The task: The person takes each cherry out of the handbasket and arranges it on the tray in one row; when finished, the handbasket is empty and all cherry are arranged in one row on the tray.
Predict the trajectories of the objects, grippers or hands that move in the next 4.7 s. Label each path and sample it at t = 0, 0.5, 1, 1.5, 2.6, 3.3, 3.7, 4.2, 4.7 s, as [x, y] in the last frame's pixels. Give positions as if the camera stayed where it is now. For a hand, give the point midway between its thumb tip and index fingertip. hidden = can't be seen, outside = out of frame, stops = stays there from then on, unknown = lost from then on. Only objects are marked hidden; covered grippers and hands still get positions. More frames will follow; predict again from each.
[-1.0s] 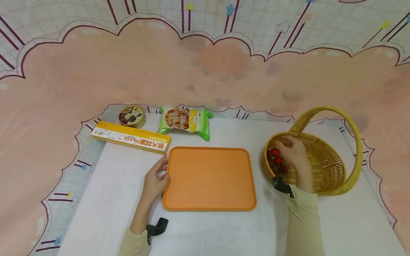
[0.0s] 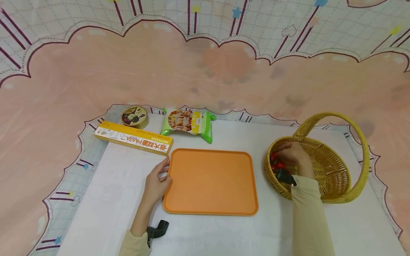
red cherry: [277, 155] [278, 155] [290, 150] [279, 151] [207, 159] [185, 167] stops
right hand: [272, 153] [274, 153] [284, 148] [275, 150] [204, 157] [181, 165] [180, 165] [192, 158] [214, 150]

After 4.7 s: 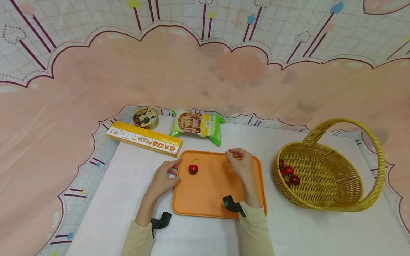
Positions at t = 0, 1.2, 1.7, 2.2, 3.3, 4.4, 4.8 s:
dark red cherry: [295, 180] [295, 180] [295, 180] hidden [276, 158] [204, 169] [202, 170]
right hand: [223, 152] [299, 163] unknown

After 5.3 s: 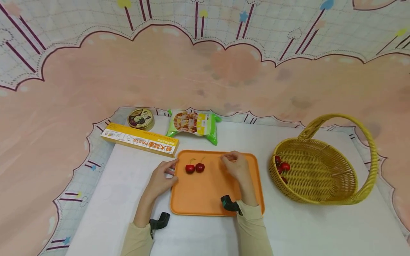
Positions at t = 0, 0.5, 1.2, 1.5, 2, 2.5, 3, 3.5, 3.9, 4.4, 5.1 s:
red cherry: [285, 167] [285, 167] [285, 167] [284, 166] [291, 158] [293, 154] [269, 153] [226, 160] [210, 167] stops
right hand: [219, 156] [275, 143] [283, 158] [279, 164] [286, 156] [290, 151] [264, 150] [224, 158] [207, 164] stops

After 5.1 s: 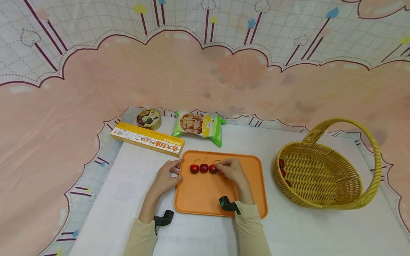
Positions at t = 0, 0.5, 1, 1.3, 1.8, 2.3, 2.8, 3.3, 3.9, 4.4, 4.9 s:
dark maroon cherry: [282, 163] [282, 163] [282, 163] [282, 163] [282, 163] [284, 162] [275, 154] [236, 162] [223, 170] stops
right hand: [213, 165] [241, 153] [281, 146] [285, 152] [277, 158] [278, 158] [272, 152] [232, 159] [219, 167] [230, 158] [263, 141]

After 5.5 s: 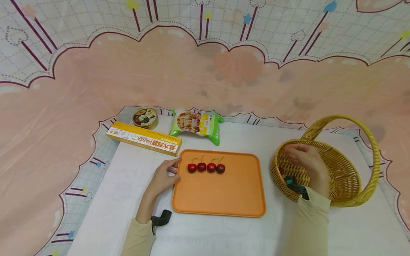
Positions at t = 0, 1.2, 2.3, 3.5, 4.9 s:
dark red cherry: [281, 171] [282, 170] [286, 151] [232, 167] [229, 169]
right hand: [280, 148] [274, 165] [281, 147] [229, 164] [232, 165]

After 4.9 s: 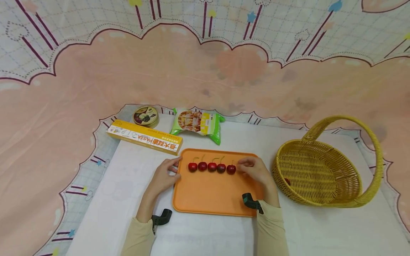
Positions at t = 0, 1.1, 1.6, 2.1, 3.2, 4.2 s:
bright red cherry: [287, 181] [287, 181] [287, 181] [288, 180] [287, 158] hidden
right hand: [233, 165] [251, 157] [283, 154] [280, 166] [282, 156] unknown

